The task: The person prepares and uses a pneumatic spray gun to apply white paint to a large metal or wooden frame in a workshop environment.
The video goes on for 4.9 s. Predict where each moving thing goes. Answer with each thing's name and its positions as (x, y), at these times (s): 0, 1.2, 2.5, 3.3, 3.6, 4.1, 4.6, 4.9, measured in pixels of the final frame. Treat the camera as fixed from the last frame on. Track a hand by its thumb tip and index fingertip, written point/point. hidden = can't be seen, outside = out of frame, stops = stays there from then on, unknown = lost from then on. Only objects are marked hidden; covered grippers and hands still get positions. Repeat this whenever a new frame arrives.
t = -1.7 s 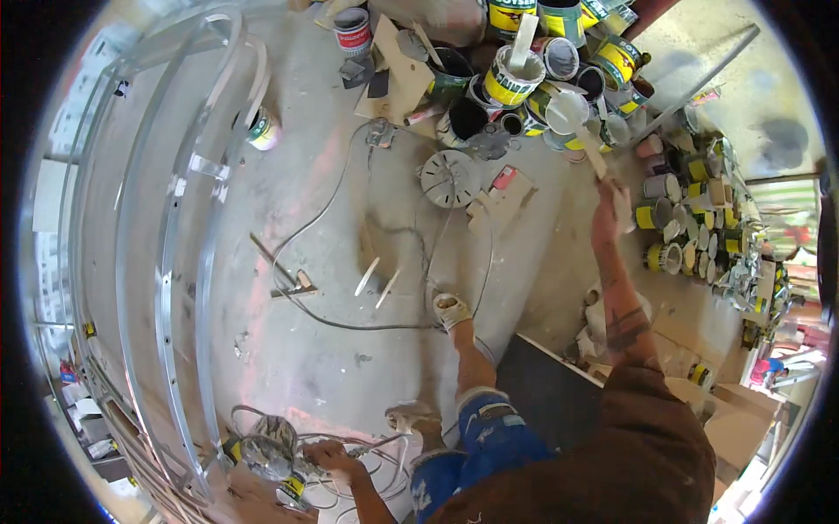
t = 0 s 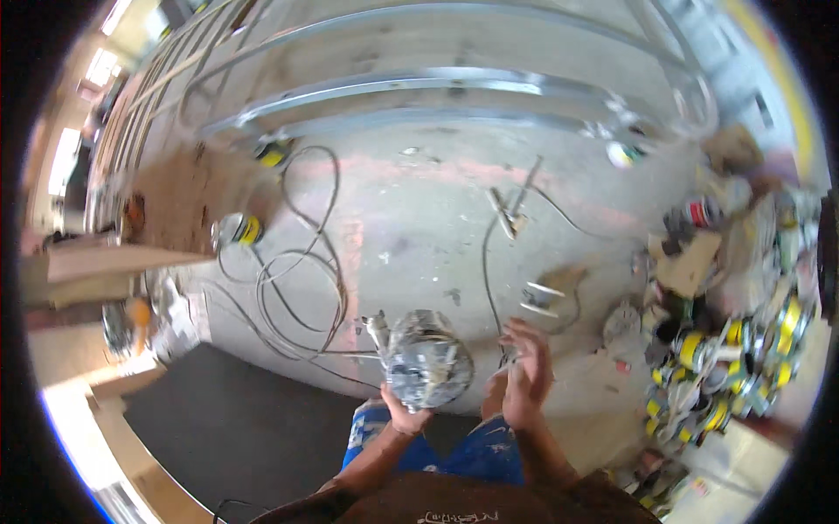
paint-stained metal spray gun with cup: (413, 356) (202, 265) (152, 310) (149, 299) (148, 294) (150, 285) (171, 275) (184, 244)
round metal spray cup lid: (429, 373) (159, 208) (162, 287) (159, 279) (160, 273) (163, 263) (179, 254) (182, 241)
green and yellow paint can with spout: (240, 229) (240, 229) (240, 229) (245, 232) (247, 233) (255, 227) (233, 219) (206, 210)
long grey air hose: (302, 269) (186, 268) (164, 274) (163, 263) (164, 258) (168, 250) (181, 254) (181, 279)
left hand: (433, 388)/(421, 373) (191, 278)/(209, 267) (152, 303)/(165, 292) (149, 292)/(161, 287) (146, 291)/(163, 283) (151, 282)/(163, 274) (169, 276)/(180, 270) (182, 255)/(191, 255)
right hand: (510, 361)/(516, 328) (154, 195)/(163, 202) (232, 232)/(245, 229) (253, 248)/(256, 243) (261, 250)/(263, 246) (271, 244)/(271, 241) (251, 230)/(250, 229) (216, 213)/(214, 212)

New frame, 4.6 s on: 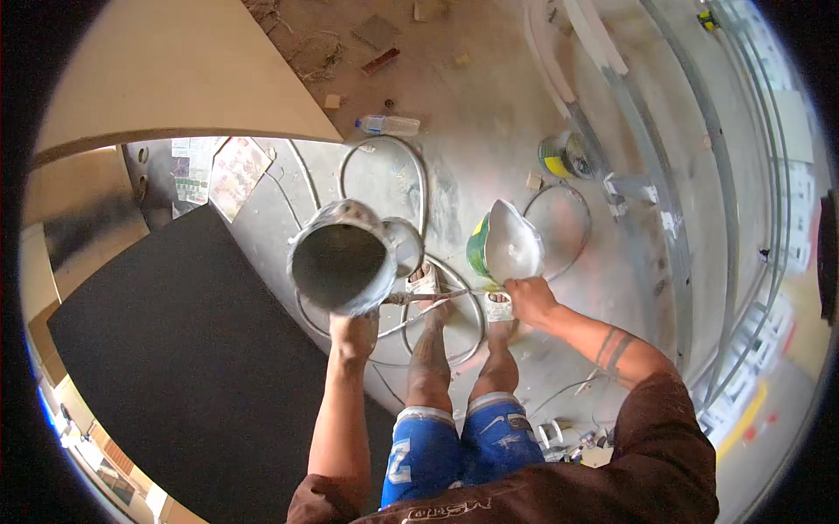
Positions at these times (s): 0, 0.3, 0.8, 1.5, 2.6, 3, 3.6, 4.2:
paint-stained metal spray gun with cup: (343, 265) (415, 216) (513, 211) (543, 240) (536, 246) (527, 240) (534, 235) (542, 244)
round metal spray cup lid: (404, 246) (443, 243) (506, 237) (535, 263) (531, 271) (524, 268) (529, 264) (538, 276)
green and yellow paint can with spout: (506, 245) (550, 277) (649, 326) (672, 327) (663, 328) (653, 323) (633, 320) (634, 349)
long grey air hose: (419, 269) (355, 280) (377, 273) (380, 271) (375, 268) (368, 269) (349, 271) (345, 280)
left hand: (351, 287)/(373, 271) (408, 252)/(410, 247) (497, 241)/(491, 235) (526, 265)/(512, 267) (522, 270)/(508, 276) (516, 266)/(503, 270) (518, 260)/(506, 267) (525, 273)/(510, 278)
right hand: (517, 297)/(514, 288) (570, 335)/(567, 326) (661, 385)/(662, 375) (695, 401)/(691, 379) (698, 395)/(688, 376) (689, 394)/(684, 373) (647, 393)/(646, 379) (631, 398)/(631, 390)

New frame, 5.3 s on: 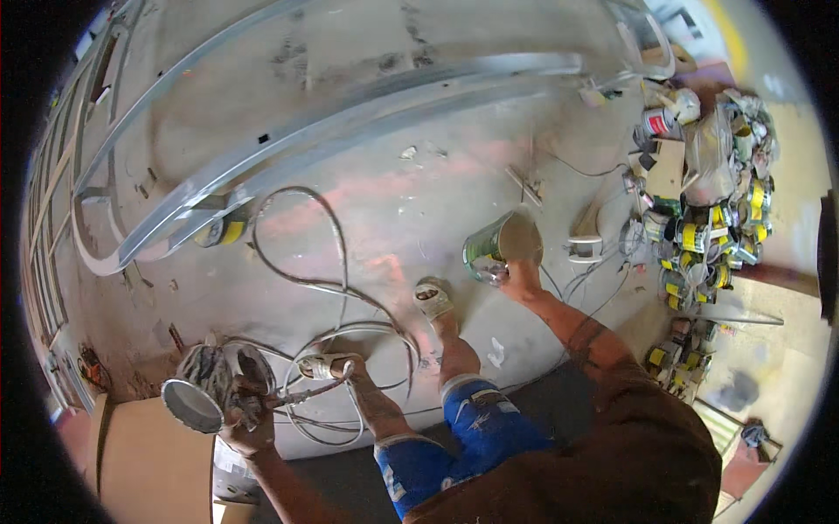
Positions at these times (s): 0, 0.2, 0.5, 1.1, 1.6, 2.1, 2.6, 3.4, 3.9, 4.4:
paint-stained metal spray gun with cup: (212, 390) (230, 375) (261, 344) (301, 331) (333, 341) (356, 337) (313, 393) (291, 477) (278, 517) (283, 522)
round metal spray cup lid: (252, 368) (274, 353) (309, 327) (338, 324) (359, 335) (378, 333) (357, 373) (332, 472) (331, 520) (349, 522)
green and yellow paint can with spout: (503, 246) (530, 242) (553, 240) (560, 243) (559, 248) (561, 247) (575, 249) (575, 249) hidden hidden
long grey air hose: (334, 321) (362, 306) (388, 290) (407, 285) (425, 284) (438, 286) (432, 303) (266, 508) outside outside
left hand: (229, 413)/(235, 374) (245, 397)/(257, 358) (286, 361)/(294, 328) (325, 354)/(333, 331) (353, 371)/(359, 324) (381, 379)/(378, 321) (343, 416)/(356, 372) (317, 507)/(331, 491) outside/(332, 520) outside/(357, 516)
right hand: (502, 269)/(505, 265) (528, 258)/(533, 254) (550, 254)/(555, 248) (558, 262)/(564, 258) (553, 272)/(557, 261) (554, 273)/(564, 251) (575, 253)/(581, 224) (407, 409)/(425, 414) (331, 491)/(321, 490) outside/(238, 492)

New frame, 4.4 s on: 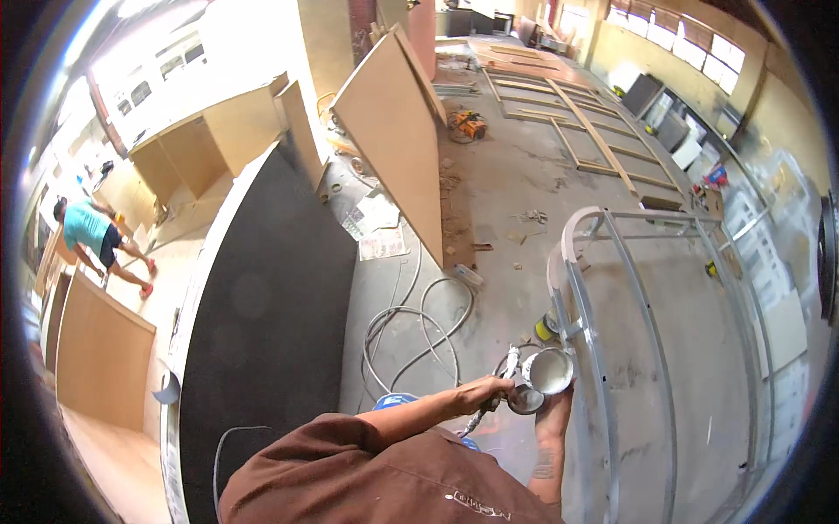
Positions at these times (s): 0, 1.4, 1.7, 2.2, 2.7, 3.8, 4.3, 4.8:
paint-stained metal spray gun with cup: (537, 371) (541, 390) (525, 393) (522, 402) (522, 402) (542, 380) (539, 390) (546, 396)
round metal spray cup lid: (524, 398) (599, 383) (555, 398) (551, 415) (553, 412) (557, 366) (552, 377) (557, 386)
long grey air hose: (413, 327) (420, 347) (421, 346) (432, 340) (445, 348) (496, 365) stops
left hand: (512, 388)/(515, 400) (522, 409)/(526, 421) (517, 410)/(524, 425) (511, 416)/(519, 427) (516, 421)/(524, 430) (534, 398)/(547, 413) (538, 404)/(539, 421) (539, 412)/(530, 431)
right hand: (573, 375)/(558, 363) (598, 385)/(595, 381) (543, 393)/(549, 382) (540, 408)/(544, 398) (542, 412)/(544, 395) (508, 433)/(536, 410) (519, 440)/(530, 424) (515, 434)/(550, 416)

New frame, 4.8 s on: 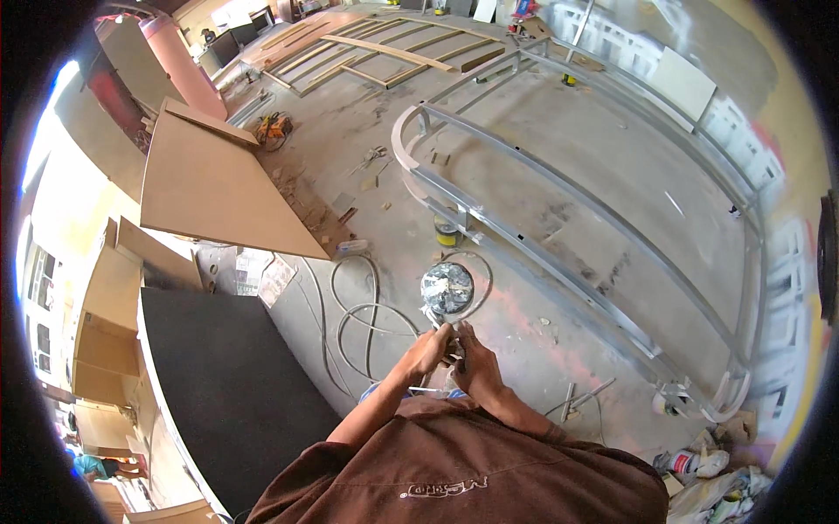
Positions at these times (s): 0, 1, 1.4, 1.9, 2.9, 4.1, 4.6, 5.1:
paint-stained metal spray gun with cup: (444, 304) (461, 327) (458, 325) (451, 324) (491, 323) (518, 303) (667, 313) (687, 387)
round metal spray cup lid: (447, 287) (459, 305) (456, 304) (454, 301) (504, 305) (538, 279) (706, 294) (717, 387)
long grey air hose: (371, 314) (362, 314) (361, 312) (359, 314) (387, 313) (389, 317) (430, 331) (417, 326)
left hand: (447, 323)/(458, 343) (486, 318)/(470, 263) (478, 310)/(469, 265) (479, 307)/(469, 259) (457, 297)/(471, 307) (457, 289)/(493, 305) (481, 404)/(476, 397) (426, 373)/(418, 359)
right hand: (449, 355)/(467, 317) (456, 363)/(451, 346) (451, 366)/(448, 340) (450, 370)/(447, 338) (476, 357)/(480, 341) (491, 339)/(501, 321) (621, 332)/(619, 329) (647, 382)/(655, 379)

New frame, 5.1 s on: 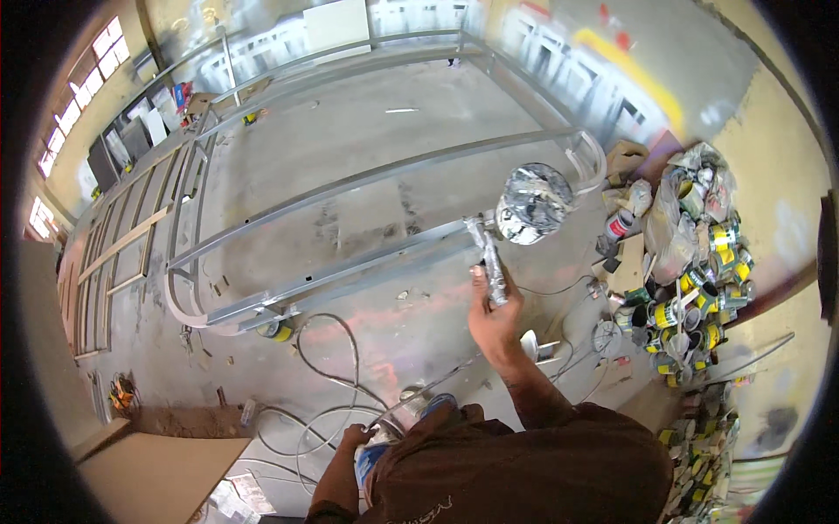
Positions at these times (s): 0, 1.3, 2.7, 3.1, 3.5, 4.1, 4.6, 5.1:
paint-stained metal spray gun with cup: (514, 228) (367, 327) (375, 286) (477, 215) (579, 206) (543, 228) (518, 173) (451, 158)
round metal spray cup lid: (539, 195) (366, 302) (380, 250) (504, 172) (619, 169) (570, 195) (535, 148) (457, 141)
long grey air hose: (334, 413) (280, 451) (309, 426) (339, 406) (320, 408) (287, 410) (302, 401) (294, 379)
left hand: (380, 428)/(366, 427) (330, 327)/(344, 322) (347, 344)/(390, 335) (425, 406)/(419, 400) (351, 426)/(341, 431) (307, 429)/(301, 429) (317, 433)/(307, 441) (300, 410)/(298, 424)
right hand: (476, 269)/(481, 257) (372, 374)/(367, 359) (374, 335)/(372, 312) (445, 260)/(439, 263) (536, 228)/(530, 230) (504, 254)/(509, 251) (506, 196)/(510, 199) (436, 176)/(441, 180)

